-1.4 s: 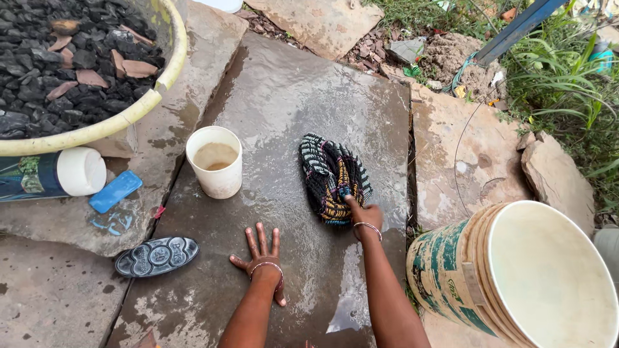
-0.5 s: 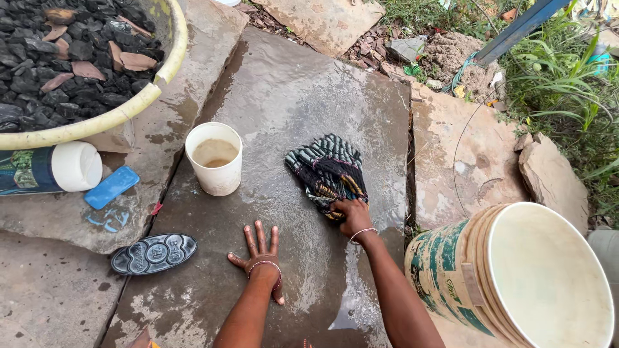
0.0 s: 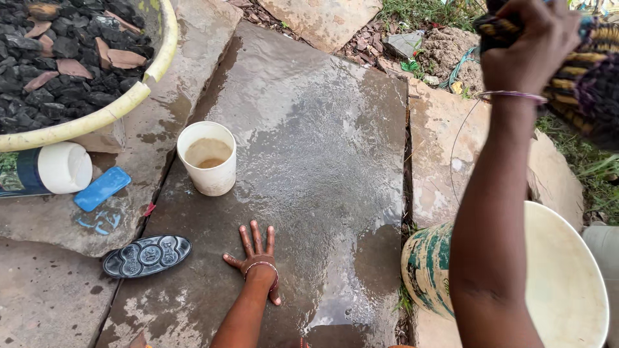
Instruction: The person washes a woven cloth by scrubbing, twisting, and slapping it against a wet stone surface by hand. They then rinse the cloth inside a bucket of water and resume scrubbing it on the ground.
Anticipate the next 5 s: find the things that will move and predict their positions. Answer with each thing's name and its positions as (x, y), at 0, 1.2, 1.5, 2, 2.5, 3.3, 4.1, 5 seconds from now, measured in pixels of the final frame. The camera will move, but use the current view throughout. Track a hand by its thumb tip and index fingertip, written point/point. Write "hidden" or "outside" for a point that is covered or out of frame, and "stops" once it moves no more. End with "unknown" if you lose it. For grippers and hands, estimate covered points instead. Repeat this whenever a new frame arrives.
dark multicolored woven cloth: (578, 72) (326, 164) (478, 110) (329, 168) (374, 169) (400, 160) (399, 159) (458, 129)
right hand: (495, 52)/(493, 36) (351, 204)/(341, 190) (483, 86)/(475, 67) (342, 204)/(340, 192) (409, 154)/(434, 129) (434, 143)/(428, 131) (438, 137)/(433, 124) (490, 87)/(489, 73)

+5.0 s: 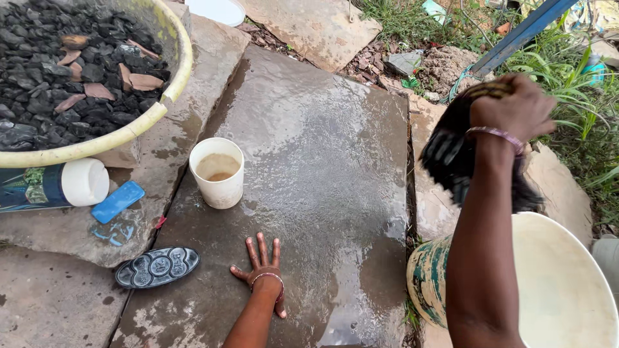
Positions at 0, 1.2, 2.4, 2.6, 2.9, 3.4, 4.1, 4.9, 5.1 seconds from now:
dark multicolored woven cloth: (461, 145) (334, 182) (334, 184) (381, 178) (543, 88) (407, 185) (360, 184) (380, 188) (568, 119)
right hand: (491, 105)/(489, 91) (368, 160)/(377, 160) (343, 222)/(337, 208) (413, 186)/(412, 171) (456, 125)/(459, 114) (439, 176)/(438, 162) (388, 198)/(386, 189) (409, 193)/(408, 184) (526, 129)/(537, 116)

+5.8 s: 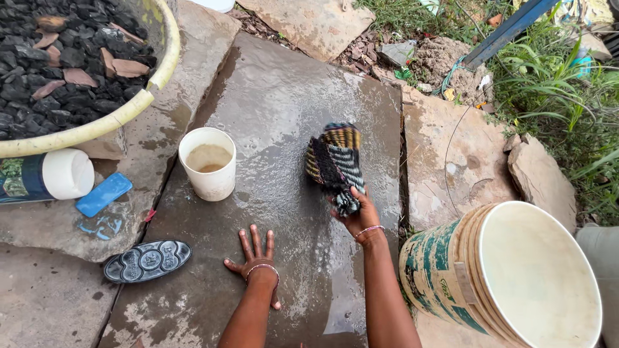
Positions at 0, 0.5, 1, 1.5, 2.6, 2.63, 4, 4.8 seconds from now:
dark multicolored woven cloth: (336, 166) (338, 183) (505, 70) (402, 190) (413, 116) (356, 150) (536, 137) (546, 109)
right hand: (346, 207)/(354, 186) (350, 209)/(372, 200) (424, 146)/(434, 124) (425, 189)/(433, 169) (372, 184)/(367, 168) (349, 200)/(341, 186) (519, 146)/(528, 111) (530, 134)/(540, 99)

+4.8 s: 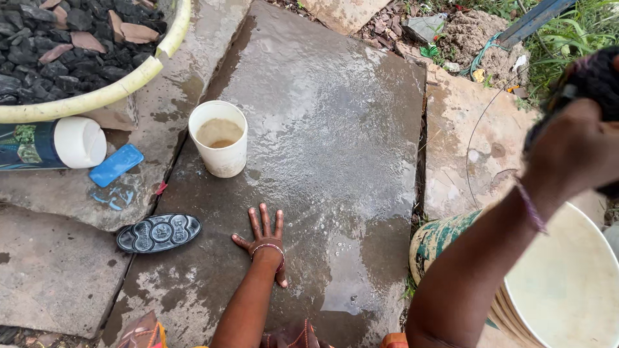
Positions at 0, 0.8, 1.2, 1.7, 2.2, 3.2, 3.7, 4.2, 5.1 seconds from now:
dark multicolored woven cloth: (583, 89) (339, 174) (357, 173) (451, 102) (490, 143) (519, 80) (457, 167) (330, 174) (338, 165)
right hand: (561, 116)/(579, 77) (354, 200)/(371, 173) (372, 186)/(385, 172) (383, 160)/(410, 138) (534, 143)/(550, 124) (406, 146)/(416, 130) (477, 153)/(507, 135) (344, 212)/(343, 197) (378, 192)/(373, 179)

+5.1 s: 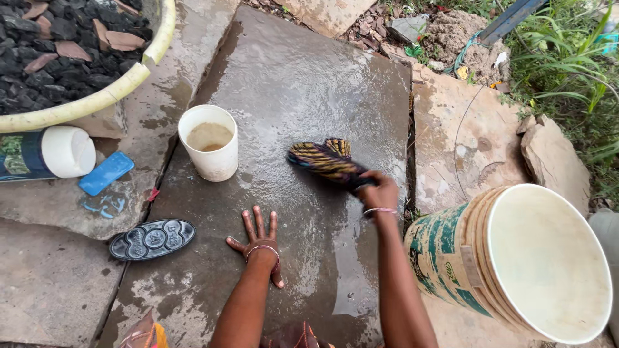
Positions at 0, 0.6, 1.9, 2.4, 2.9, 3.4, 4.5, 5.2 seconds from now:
dark multicolored woven cloth: (331, 164) (329, 165) (334, 176) (365, 167) (442, 107) (486, 138) (314, 170) (340, 177)
right hand: (370, 190)/(366, 176) (345, 210)/(334, 200) (350, 199)/(365, 195) (407, 176)/(393, 172) (383, 165)/(391, 152) (492, 132)/(505, 108) (338, 207)/(329, 194) (376, 146)/(397, 149)

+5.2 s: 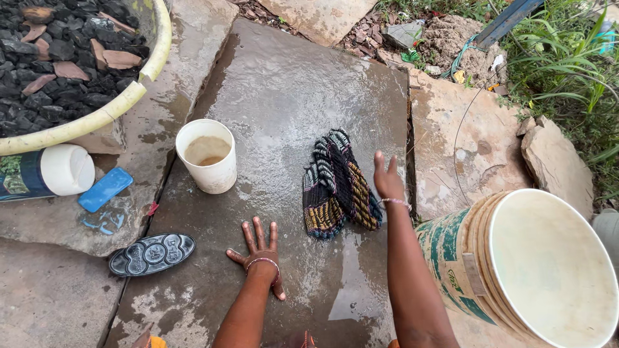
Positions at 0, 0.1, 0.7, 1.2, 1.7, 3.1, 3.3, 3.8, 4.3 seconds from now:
dark multicolored woven cloth: (339, 186) (339, 186) (507, 126) (321, 176) (402, 122) (551, 83) (338, 167) (340, 147) (331, 171)
right hand: (370, 154)/(392, 156) (341, 187)/(376, 176) (496, 135)/(539, 115) (359, 199)/(361, 190) (368, 182)/(360, 171) (506, 87)/(510, 66) (344, 199)/(337, 191) (367, 147)/(372, 142) (334, 214)/(341, 190)

